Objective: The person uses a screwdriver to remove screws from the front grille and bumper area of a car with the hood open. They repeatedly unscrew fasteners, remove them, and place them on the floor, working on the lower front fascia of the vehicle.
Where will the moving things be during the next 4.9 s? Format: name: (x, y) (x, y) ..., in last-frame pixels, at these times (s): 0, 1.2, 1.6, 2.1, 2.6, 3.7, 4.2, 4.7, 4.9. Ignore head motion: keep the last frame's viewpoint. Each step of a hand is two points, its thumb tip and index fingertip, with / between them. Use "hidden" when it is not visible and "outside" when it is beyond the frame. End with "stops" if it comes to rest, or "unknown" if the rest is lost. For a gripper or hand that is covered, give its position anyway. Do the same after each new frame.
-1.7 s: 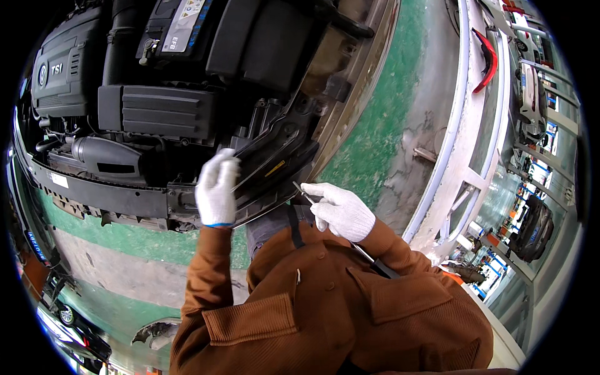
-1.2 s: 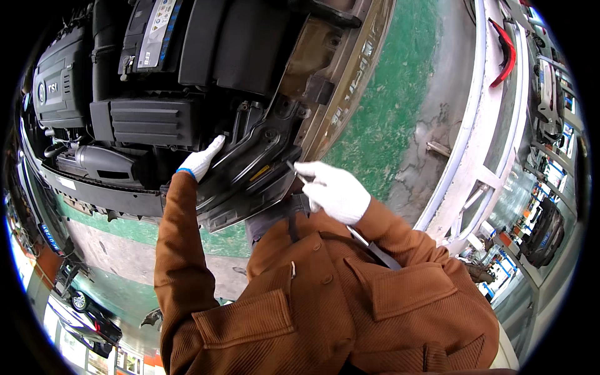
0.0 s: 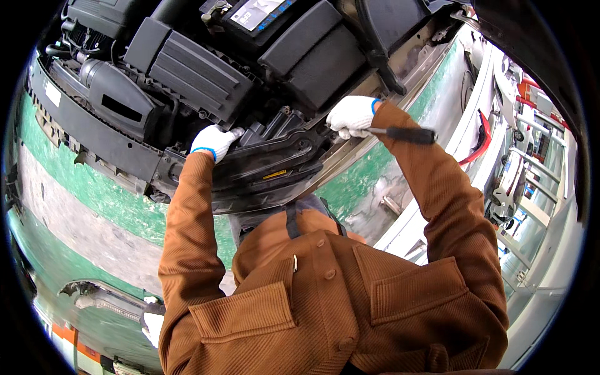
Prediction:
black-handled screwdriver: (382, 132) (381, 155) (379, 153) (372, 157) (373, 157) (374, 155) (375, 144) stops
right hand: (338, 126)/(335, 132) (337, 135)/(338, 135) (367, 154)/(364, 130) (397, 186)/(383, 149) (388, 169)/(383, 148) (393, 167)/(388, 152) (396, 161)/(393, 148) (404, 158)/(400, 140) (403, 166)/(399, 145)

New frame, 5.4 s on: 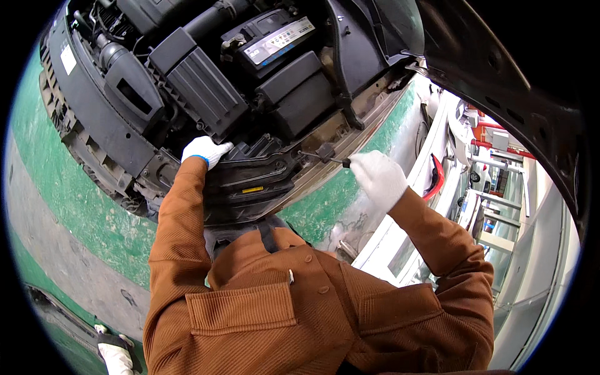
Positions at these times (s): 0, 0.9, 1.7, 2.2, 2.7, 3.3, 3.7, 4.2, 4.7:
right hand: (353, 172)/(352, 156) (358, 166)/(355, 156) (355, 166)/(353, 157) (345, 164)/(341, 150) (337, 156)/(338, 149) (333, 160)/(331, 151) (343, 162)/(339, 154) (344, 167)/(347, 158) (356, 162)/(354, 149)

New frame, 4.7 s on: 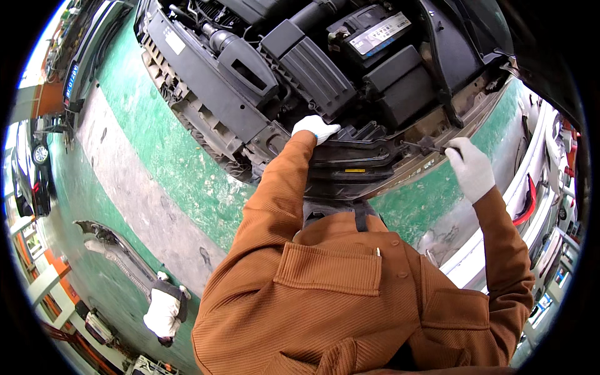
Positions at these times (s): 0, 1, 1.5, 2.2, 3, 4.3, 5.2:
black-handled screwdriver: (438, 150) (436, 152) (438, 155) (436, 157) (449, 164) (342, 225) (223, 244)
small metal screw: hidden hidden hidden hidden (424, 142) (283, 226) (187, 235)
left hand: (339, 128)/(321, 129) (338, 127)/(317, 130) (339, 127)/(317, 130) (338, 127)/(318, 127) (366, 81)/(345, 81) (277, 224)/(282, 218) (180, 234)/(184, 230)
right hand: (452, 156)/(451, 143) (451, 156)/(450, 145) (454, 159)/(452, 152) (445, 162)/(447, 159) (459, 170)/(459, 167) (376, 217)/(368, 216) (241, 252)/(241, 246)

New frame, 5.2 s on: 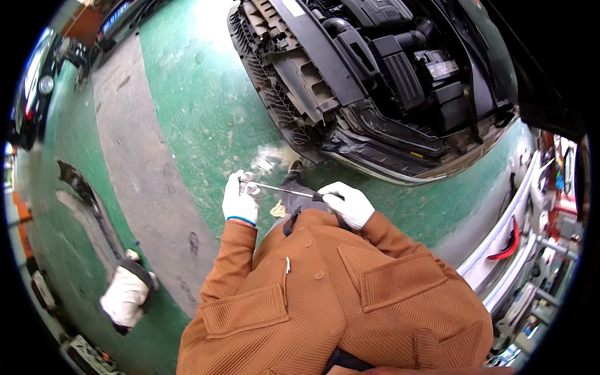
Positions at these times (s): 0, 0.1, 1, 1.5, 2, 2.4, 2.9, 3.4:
black-handled screwdriver: (296, 193) (283, 184) (284, 163) (285, 147) (291, 143) (286, 140) (290, 138) (294, 137)
small metal screw: (241, 180) (225, 169) (291, 137) (320, 124) (321, 122) (317, 124) hidden hidden
left hand: (233, 175)/(238, 174) (217, 162)/(223, 161) (313, 122)/(314, 130) (320, 122)/(321, 132) (320, 121)/(324, 130) (317, 122)/(316, 134) (324, 117)/(315, 137) (326, 116)/(320, 137)
right hand: (325, 199)/(321, 195) (313, 188)/(309, 184) (272, 186)/(269, 180) (266, 162)/(266, 158) (273, 156)/(275, 153) (271, 150)/(273, 145) (271, 148)/(273, 146) (274, 148)/(279, 149)

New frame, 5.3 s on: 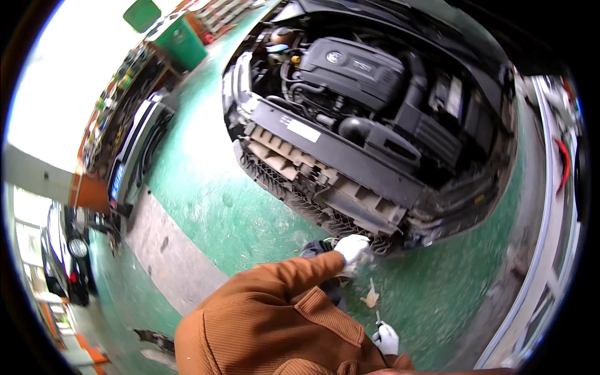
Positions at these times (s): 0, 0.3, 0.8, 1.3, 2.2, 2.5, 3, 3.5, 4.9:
black-handled screwdriver: (378, 317) (394, 301) (399, 285) (394, 308) (521, 198) (514, 177) (513, 151) (512, 153) hidden
small metal screw: hidden hidden (256, 128) (335, 127) hidden hidden hidden hidden hidden
left hand: (367, 244)/(368, 247) (308, 183)/(314, 193) (235, 112)/(250, 135) (342, 120)/(334, 131) (446, 214)/(447, 217) (454, 194)/(455, 196) (465, 167)/(466, 166) (471, 167)/(467, 168) (484, 167)/(478, 168)
right hand: (379, 330)/(377, 327) (401, 311)/(397, 309) (405, 313)/(404, 310) (393, 329)/(393, 324) (526, 206)/(525, 201) (522, 183)/(519, 181) (518, 151)/(515, 149) (515, 153)/(515, 151) (513, 154)/(510, 152)

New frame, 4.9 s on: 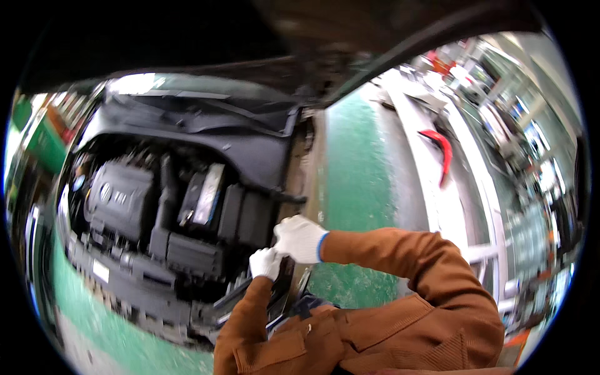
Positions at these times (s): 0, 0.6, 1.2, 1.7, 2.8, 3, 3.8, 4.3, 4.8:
left hand: (283, 252)/(278, 254) (259, 254)/(260, 255) (258, 252)/(260, 253) (259, 252)/(261, 253) (259, 252)/(261, 253) (259, 251)/(261, 252) (256, 252)/(257, 253) (260, 251)/(263, 251) (262, 251)/(265, 251)
right hand: (290, 249)/(287, 246) (294, 236)/(291, 226) (292, 236)/(301, 232) (296, 241)/(295, 234) (288, 219)/(285, 217) (289, 224)/(280, 224) (269, 252)/(263, 256) (297, 243)/(293, 240) (298, 240)/(293, 236)

